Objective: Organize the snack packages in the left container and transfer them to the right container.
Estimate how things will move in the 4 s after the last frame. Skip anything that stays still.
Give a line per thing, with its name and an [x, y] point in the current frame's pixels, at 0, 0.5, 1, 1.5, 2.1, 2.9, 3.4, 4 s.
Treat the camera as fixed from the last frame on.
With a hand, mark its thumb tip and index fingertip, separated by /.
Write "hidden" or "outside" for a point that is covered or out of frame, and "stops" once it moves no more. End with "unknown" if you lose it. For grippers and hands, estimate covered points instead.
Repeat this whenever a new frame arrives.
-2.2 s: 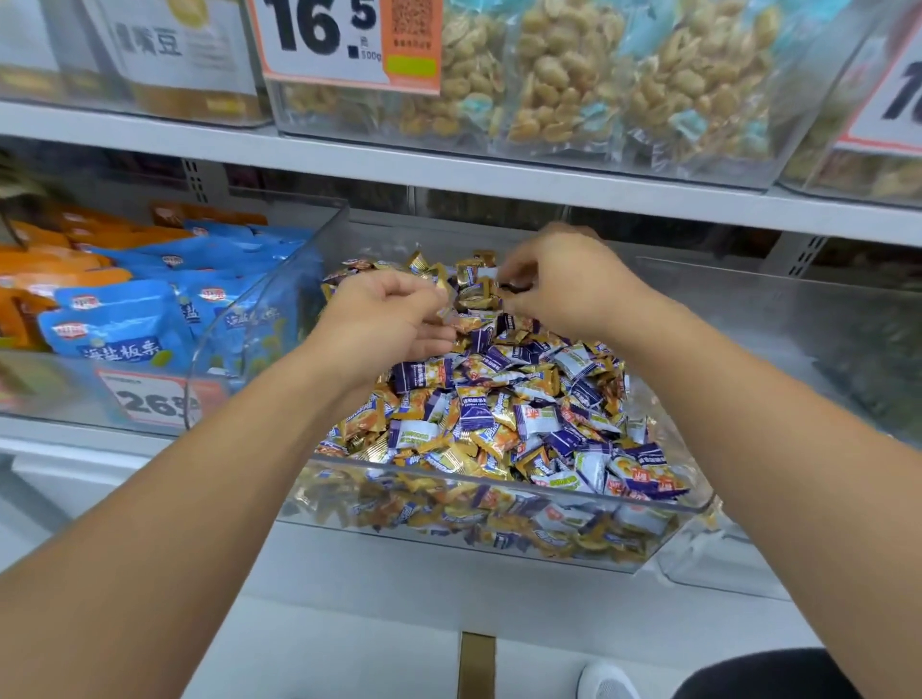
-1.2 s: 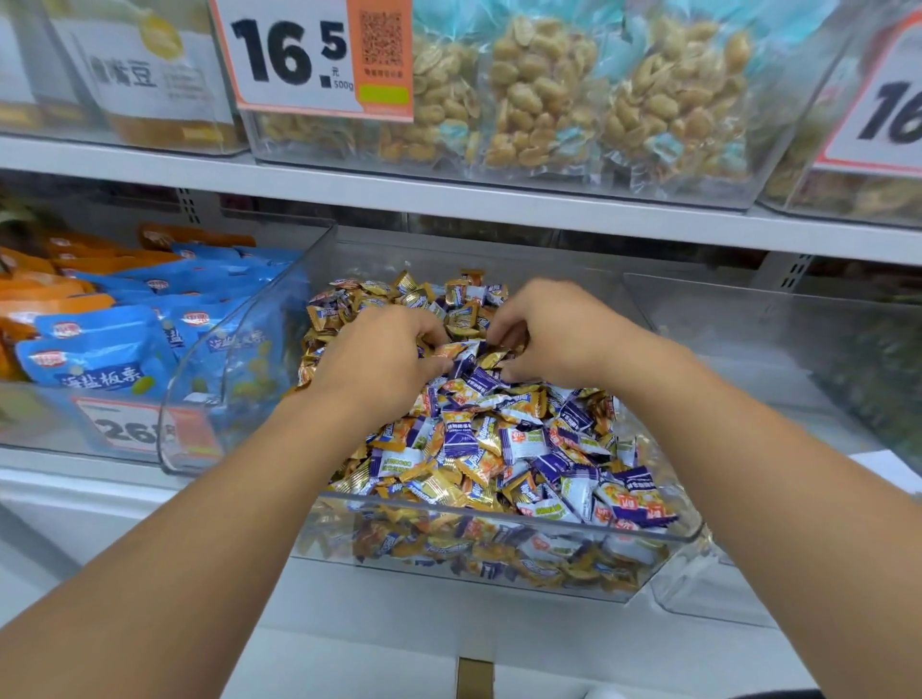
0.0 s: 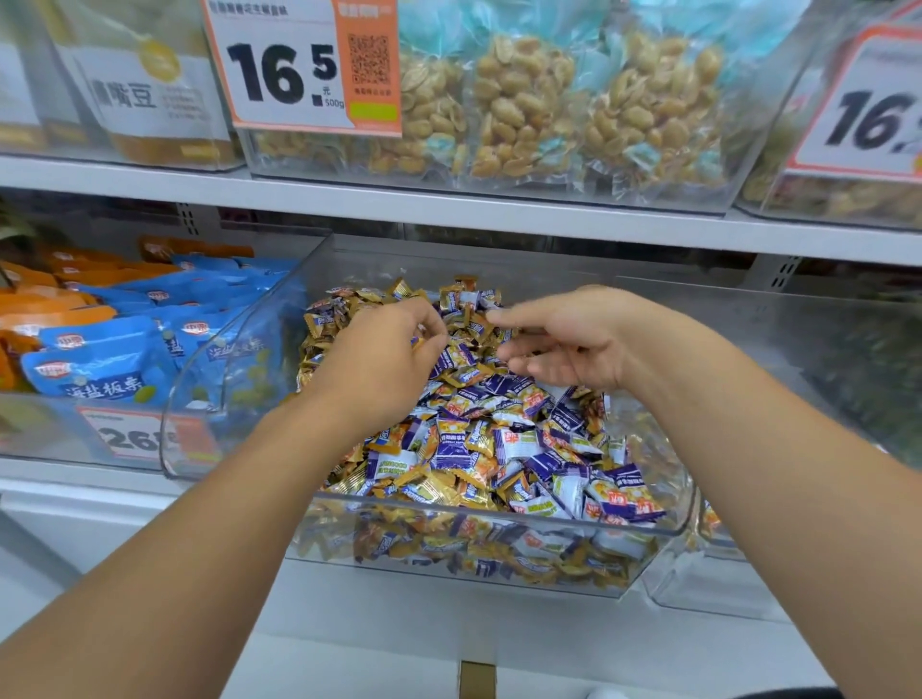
bunch of gold snack packets: [421, 339] [396, 351] [361, 360] [383, 337] [383, 332] [594, 342] [718, 340] hidden
bunch of gold snack packets: hidden hidden hidden hidden hidden [708, 354] [795, 389] [741, 383]
left hand: [443, 330]/[443, 339] [416, 339]/[416, 352] [401, 360]/[370, 382] [419, 344]/[403, 353] [374, 312]/[368, 324] [615, 327]/[603, 319] [734, 373]/[754, 346] [561, 364]/[580, 347]
right hand: [485, 317]/[507, 334] [501, 319]/[520, 349] [465, 281]/[497, 320] [445, 322]/[483, 334] [451, 350]/[482, 329] [691, 339]/[697, 360] [796, 364]/[775, 381] [741, 384]/[724, 409]

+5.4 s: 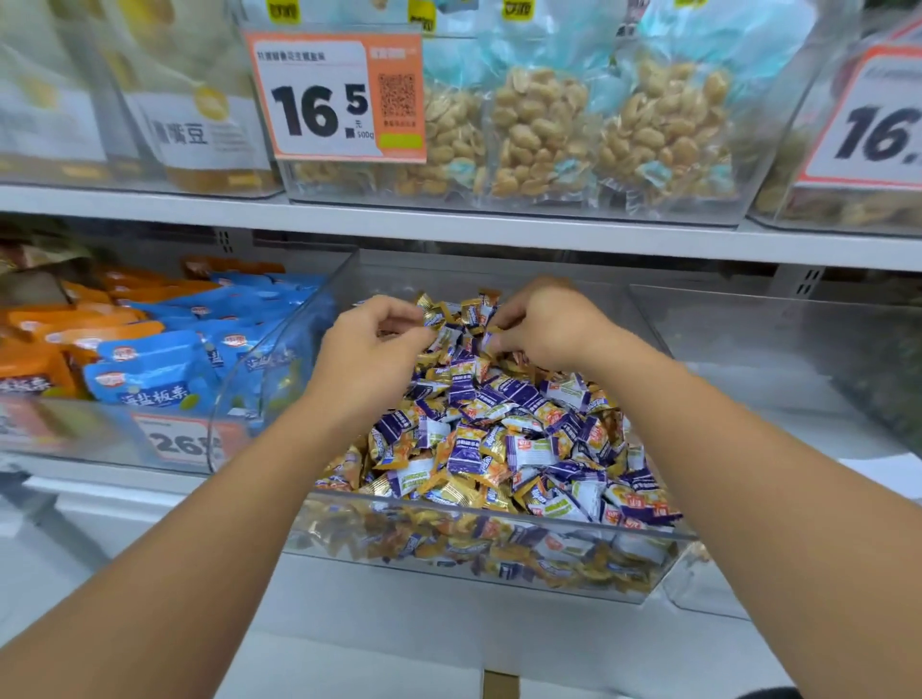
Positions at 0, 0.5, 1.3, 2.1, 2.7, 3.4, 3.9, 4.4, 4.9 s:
bunch of gold snack packets: hidden [410, 338] [409, 343] [399, 330] [378, 353] [371, 352] [359, 357] [387, 329] [741, 353]
bunch of gold snack packets: hidden [474, 338] hidden [497, 335] [486, 334] [474, 333] [488, 322] [506, 308] [825, 397]
left hand: [427, 328]/[429, 316] [409, 340]/[407, 346] [452, 329]/[442, 357] [391, 300]/[421, 323] [400, 363]/[388, 345] [376, 329]/[380, 336] [360, 347]/[361, 370] [404, 328]/[379, 379] [775, 371]/[749, 352]
right hand: [489, 341]/[501, 335] [480, 327]/[462, 315] [493, 350]/[515, 365] [488, 324]/[471, 341] [445, 386]/[448, 387] [457, 315]/[440, 329] [424, 350]/[424, 352] [477, 307]/[468, 319] [815, 350]/[772, 373]

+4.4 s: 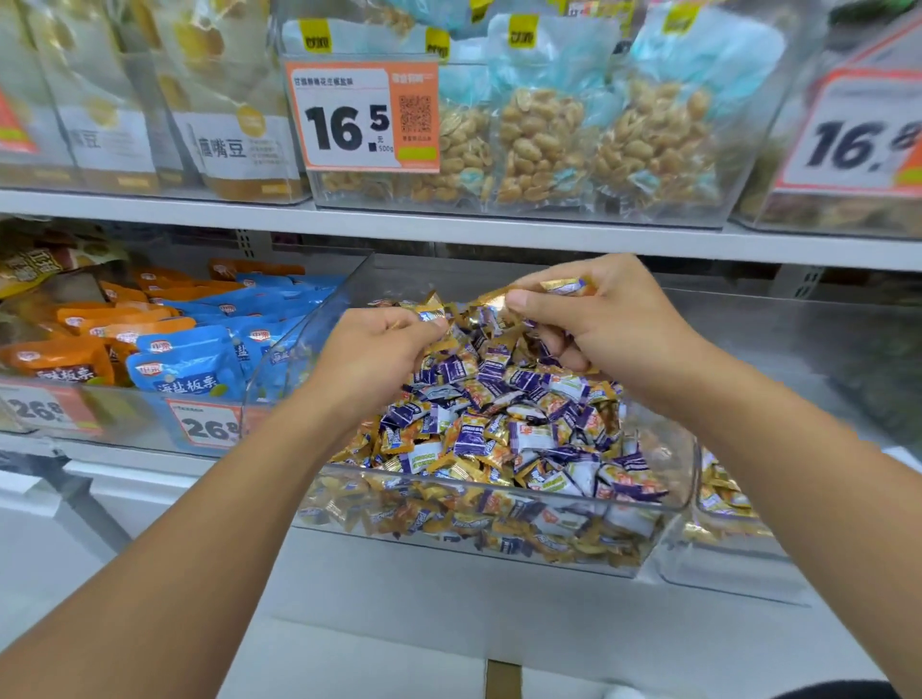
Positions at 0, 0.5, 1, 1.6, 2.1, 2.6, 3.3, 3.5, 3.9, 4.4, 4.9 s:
bunch of gold snack packets: [429, 316] [768, 340] hidden hidden hidden hidden hidden hidden hidden hidden hidden
bunch of gold snack packets: [540, 295] [855, 384] [850, 370] hidden hidden hidden hidden hidden hidden hidden hidden
bunch of gold snack packets: hidden hidden hidden hidden hidden [501, 324] [525, 344] [532, 350] [547, 363] [539, 343] [532, 323]
left hand: [445, 315]/[422, 361] [803, 357]/[777, 339] [705, 360]/[714, 340] [469, 364]/[429, 325] [434, 360]/[405, 328] [432, 351]/[430, 344] [480, 392]/[465, 367] [467, 380]/[454, 384] [487, 380]/[478, 372] [418, 298]/[406, 342] [449, 357]/[450, 338]
right hand: [513, 295]/[504, 305] [845, 338]/[800, 361] [843, 324]/[799, 352] [542, 313]/[537, 297] [414, 320]/[421, 316] [494, 328]/[518, 347] [476, 353]/[508, 354] [494, 367]/[520, 372] [508, 331]/[502, 346] [480, 411]/[489, 395] [501, 288]/[501, 305]

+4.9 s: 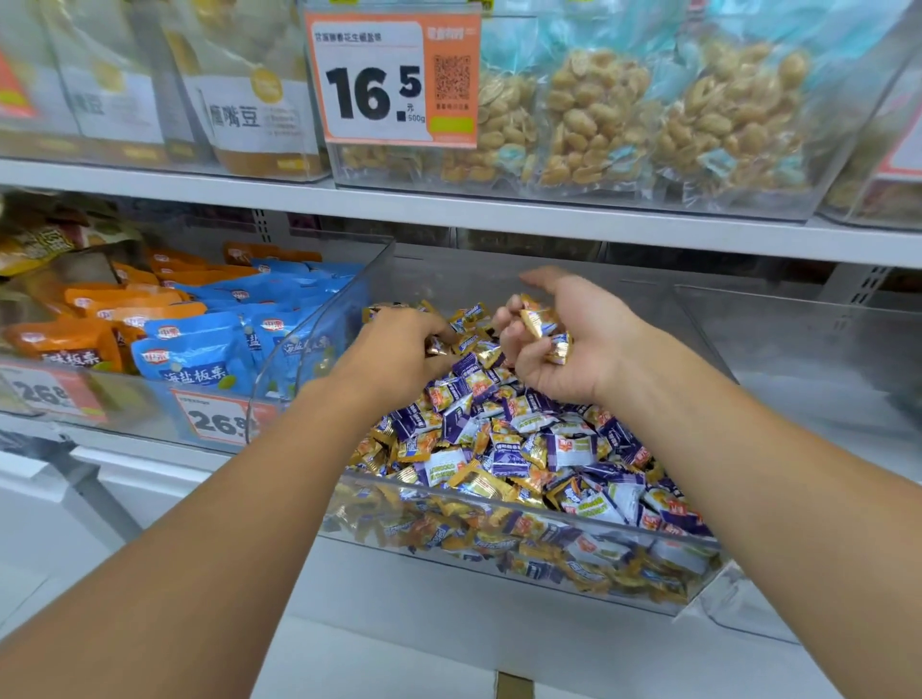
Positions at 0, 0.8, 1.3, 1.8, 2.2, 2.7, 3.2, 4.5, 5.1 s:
bunch of gold snack packets: [545, 329] [508, 308] [492, 304] [477, 300] [467, 325] [539, 326] [894, 427] hidden hidden
bunch of gold snack packets: [436, 346] [404, 326] [396, 329] [388, 333] [411, 339] [451, 350] hidden hidden hidden
left hand: [453, 361]/[454, 340] [385, 305]/[411, 320] [438, 346]/[439, 335] [420, 316]/[400, 346] [426, 367]/[412, 367] [500, 310]/[492, 331] [831, 388]/[821, 367] [442, 427]/[439, 364] [463, 467]/[456, 453]
right hand: [512, 289]/[512, 307] [482, 291]/[476, 300] [465, 311]/[459, 318] [447, 308]/[481, 335] [455, 337]/[473, 352] [492, 311]/[531, 337] outside/[840, 410] [503, 379]/[520, 371] [528, 440]/[525, 434]

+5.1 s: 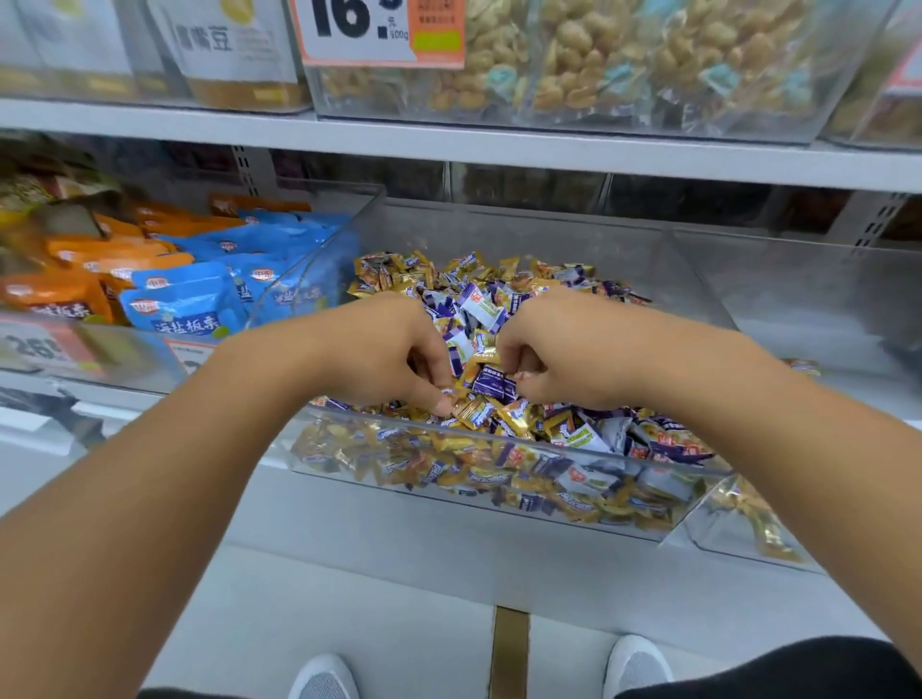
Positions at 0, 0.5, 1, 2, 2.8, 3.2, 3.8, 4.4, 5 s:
bunch of gold snack packets: hidden [522, 396] [542, 328] [662, 250] hidden hidden hidden hidden hidden
bunch of gold snack packets: hidden hidden hidden hidden hidden hidden hidden [456, 393] [499, 330]
left hand: [455, 411]/[448, 398] [445, 360]/[426, 381] [457, 413]/[432, 401] [551, 256]/[551, 261] [606, 332]/[600, 323] [393, 427]/[381, 385] [404, 354]/[418, 371] [395, 328]/[380, 361] [400, 354]/[406, 371]
right hand: [519, 385]/[517, 380] [509, 420]/[513, 406] [495, 304]/[494, 314] [638, 233]/[632, 255] [755, 325]/[742, 329] [449, 446]/[399, 400] [442, 348]/[445, 353] [437, 397]/[466, 379] [457, 319]/[457, 332]

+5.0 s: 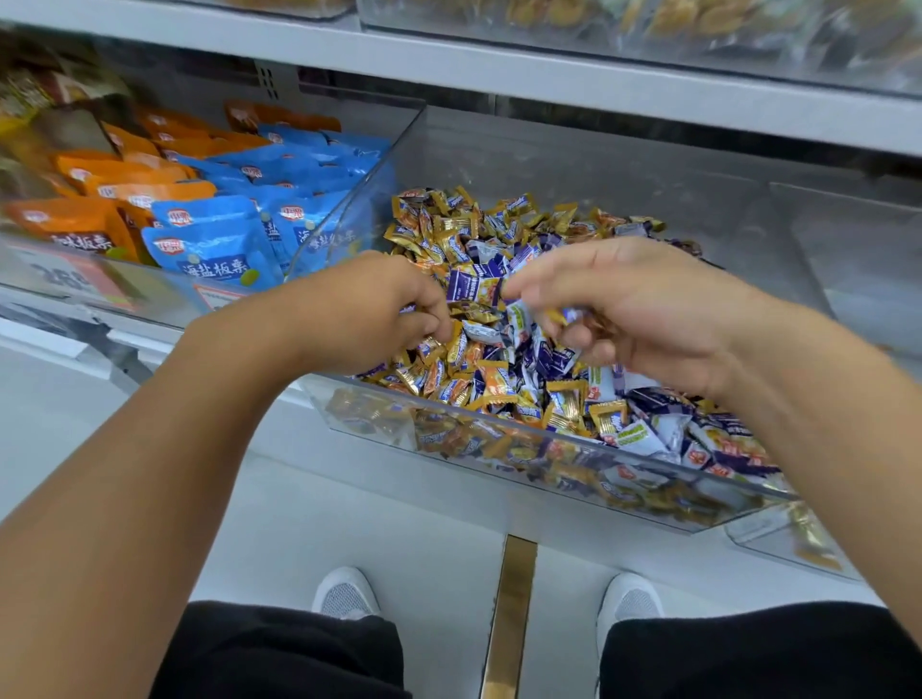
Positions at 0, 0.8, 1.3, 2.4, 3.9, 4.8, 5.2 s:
bunch of gold snack packets: [434, 296] [410, 305] [426, 333] [550, 248] hidden hidden hidden
bunch of gold snack packets: [563, 317] [564, 346] hidden [718, 278] hidden hidden hidden
left hand: [445, 323]/[450, 342] [437, 333]/[426, 335] [443, 355]/[467, 356] [575, 252]/[586, 250] [500, 336]/[492, 318] [465, 340]/[456, 279] [454, 332]/[448, 292]
right hand: [516, 299]/[515, 315] [540, 324]/[550, 318] [516, 329]/[543, 352] [714, 255]/[703, 277] [582, 283]/[559, 298] [585, 287]/[581, 316] [558, 309]/[592, 326]

